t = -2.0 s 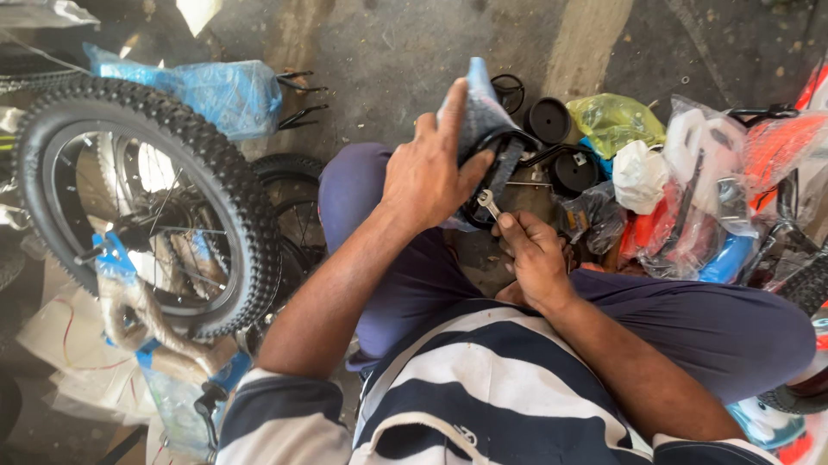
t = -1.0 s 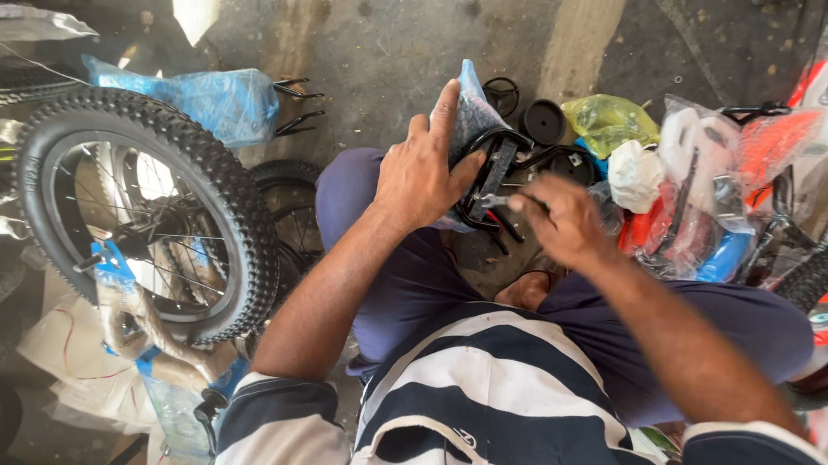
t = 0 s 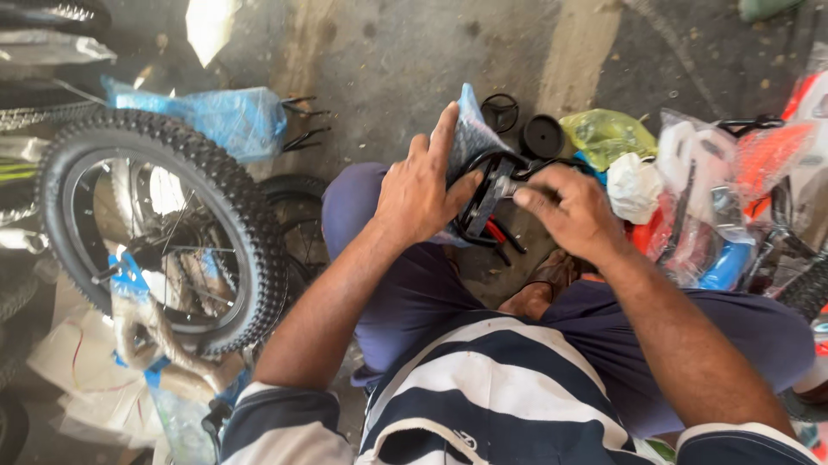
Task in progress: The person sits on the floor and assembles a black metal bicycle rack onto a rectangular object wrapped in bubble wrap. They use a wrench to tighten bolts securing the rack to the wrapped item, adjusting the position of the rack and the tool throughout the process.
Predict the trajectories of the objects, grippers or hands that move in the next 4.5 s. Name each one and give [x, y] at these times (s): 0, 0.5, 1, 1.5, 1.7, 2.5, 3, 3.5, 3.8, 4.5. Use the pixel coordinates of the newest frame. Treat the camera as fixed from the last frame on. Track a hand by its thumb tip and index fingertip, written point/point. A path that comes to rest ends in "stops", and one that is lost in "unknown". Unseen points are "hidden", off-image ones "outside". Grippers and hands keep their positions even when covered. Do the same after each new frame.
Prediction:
black metal bicycle rack with bubble-wrapped pad: [476, 168] [482, 171] [480, 167] [479, 165] [479, 165] [468, 181] [449, 193] [449, 189] [452, 185] [459, 184]
small silver wrench: [515, 189] [510, 183] [497, 181] [498, 175] [497, 170] [539, 162] [509, 184] [506, 181] [516, 174] [494, 190]
left hand: [477, 181]/[446, 102] [481, 181]/[448, 107] [483, 181]/[447, 107] [485, 183]/[448, 111] [484, 185]/[448, 110] [470, 194]/[457, 109] [456, 205]/[454, 118] [460, 204]/[454, 119] [463, 201]/[458, 118] [474, 196]/[462, 115]
right hand: [519, 196]/[531, 192] [523, 188]/[524, 204] [497, 182]/[509, 174] [496, 177]/[513, 195] [495, 174]/[510, 186] [527, 168]/[525, 164] [490, 194]/[501, 185] [488, 195]/[497, 181] [525, 177]/[514, 176] [499, 186]/[521, 180]

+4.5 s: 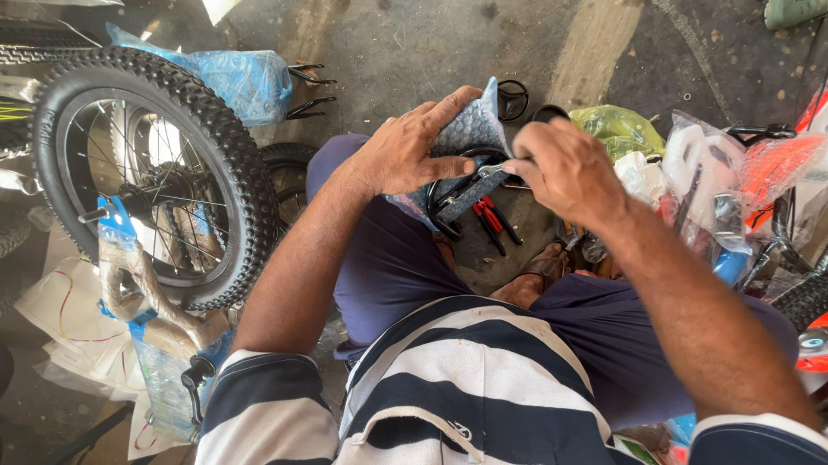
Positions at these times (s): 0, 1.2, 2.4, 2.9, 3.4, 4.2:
black metal bicycle rack with bubble-wrapped pad: [463, 158] [483, 159] [495, 149] stops
small silver wrench: [498, 169] [509, 176] [509, 180] [524, 170] [510, 186] [517, 176]
left hand: [478, 171]/[473, 86] [496, 177]/[494, 92] [496, 162]/[487, 76] [496, 170]/[489, 87] [495, 170]/[489, 85] [497, 175]/[493, 93]
right hand: [504, 165]/[526, 161] [516, 172]/[545, 182] [515, 182]/[514, 201] [528, 173]/[548, 163] [521, 187]/[512, 205] [520, 179]/[557, 178]

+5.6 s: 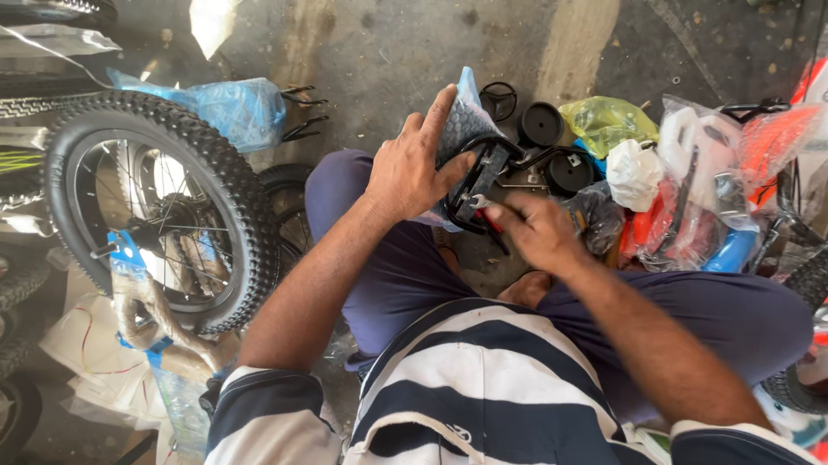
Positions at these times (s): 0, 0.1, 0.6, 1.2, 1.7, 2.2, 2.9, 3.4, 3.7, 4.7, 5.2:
black metal bicycle rack with bubble-wrapped pad: [471, 155] [477, 159] [474, 157] [479, 160] [484, 162] [485, 159] [410, 172] [408, 209] [420, 200] [422, 198] [424, 205]
small silver wrench: [485, 203] [489, 199] [479, 203] [482, 207] [485, 213] [529, 196] [614, 161] [563, 167] [547, 154] [521, 193] [520, 215]
left hand: [472, 163]/[447, 87] [476, 166]/[452, 89] [481, 173]/[468, 92] [485, 176]/[470, 96] [484, 174]/[466, 93] [489, 181]/[480, 101] [394, 178]/[339, 93] [300, 276]/[274, 220] [361, 259]/[307, 216] [371, 194]/[363, 168] [397, 186]/[371, 160]
right hand: [492, 212]/[500, 219] [493, 203]/[514, 201] [496, 203]/[516, 205] [493, 201]/[515, 193] [494, 211]/[505, 222] [500, 203]/[512, 202] [595, 145]/[581, 157] [594, 147]/[540, 142] [519, 160]/[519, 142] [491, 202]/[507, 220] [479, 235]/[480, 206]

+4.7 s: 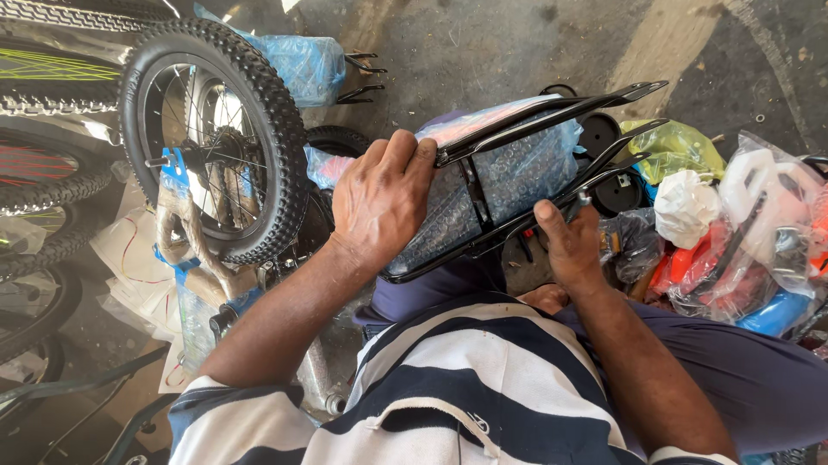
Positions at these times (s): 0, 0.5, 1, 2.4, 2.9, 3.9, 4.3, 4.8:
black metal bicycle rack with bubble-wrapped pad: [476, 187] [474, 196] [473, 193] [462, 196] [465, 195] [461, 199] [459, 194] [453, 193]
small silver wrench: [577, 207] [568, 229] [563, 229] [512, 251] [508, 274] stops
left hand: [429, 171]/[428, 142] [456, 169]/[435, 138] [462, 192]/[440, 138] [440, 217]/[411, 146] [444, 216]/[411, 144] [468, 215]/[430, 151] stops
right hand: [543, 209]/[553, 231] [520, 240]/[528, 211] [530, 223]/[551, 186] [519, 263]/[522, 256] [574, 257]/[576, 252] [476, 241]/[481, 234] [468, 237]/[473, 234] [457, 222]/[479, 219]

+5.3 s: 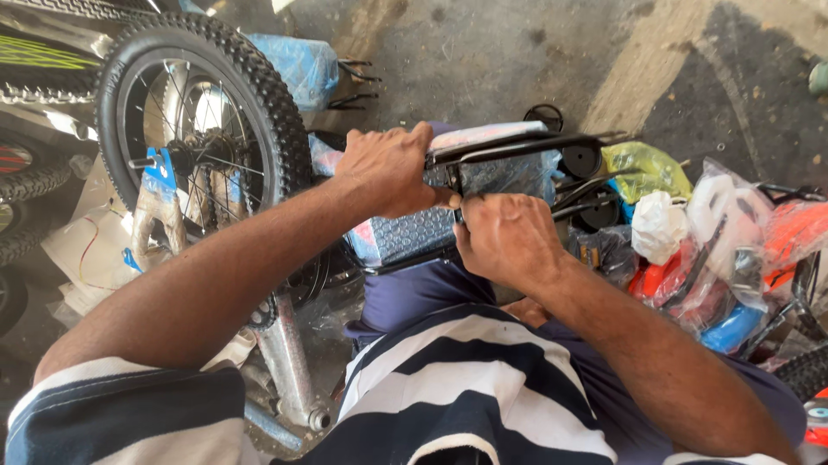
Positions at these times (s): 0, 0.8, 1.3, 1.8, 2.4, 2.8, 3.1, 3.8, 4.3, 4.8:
black metal bicycle rack with bubble-wrapped pad: [450, 191] [449, 193] [450, 191] [474, 207] [468, 208] [449, 213] [454, 206] [454, 216] [449, 218] [454, 211]
left hand: [458, 212]/[422, 152] [457, 212]/[420, 151] [459, 213]/[423, 154] [444, 206]/[431, 148] [445, 200]/[430, 151] [408, 218]/[384, 167] [392, 284]/[382, 249] [382, 289]/[380, 270] [411, 288]/[377, 236] [448, 181]/[440, 147]
right hand: [457, 228]/[477, 226] [453, 230]/[474, 221] [454, 223]/[475, 226] [615, 228]/[611, 220] [540, 220]/[552, 223] [551, 213]/[562, 216] [699, 169]/[683, 180] [522, 272]/[532, 255] [519, 259]/[529, 243] [526, 252]/[526, 229]

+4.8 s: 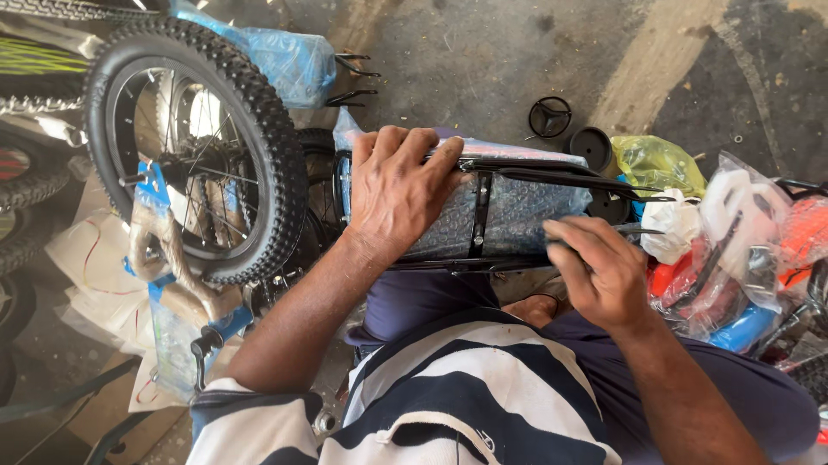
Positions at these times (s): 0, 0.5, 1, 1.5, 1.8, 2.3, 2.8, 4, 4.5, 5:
black metal bicycle rack with bubble-wrapped pad: [472, 207] [466, 202] [464, 201] [466, 199] [467, 199] [470, 199] [486, 169] [493, 184] [488, 188] [486, 185]
left hand: [465, 175]/[458, 141] [470, 177]/[458, 141] [469, 175]/[459, 141] [466, 175]/[461, 140] [467, 176]/[462, 140] [468, 167]/[462, 137] [472, 191]/[436, 115] [487, 211]/[466, 114] [489, 207]/[464, 117] [486, 204]/[457, 112]
right hand: [546, 249]/[547, 225] [501, 193]/[498, 182] [488, 196]/[493, 182] [486, 187]/[499, 184] [486, 188]/[498, 182] [490, 185]/[499, 179] [672, 175]/[682, 169] [494, 226]/[495, 199] [501, 222]/[505, 199] [511, 220]/[517, 201]

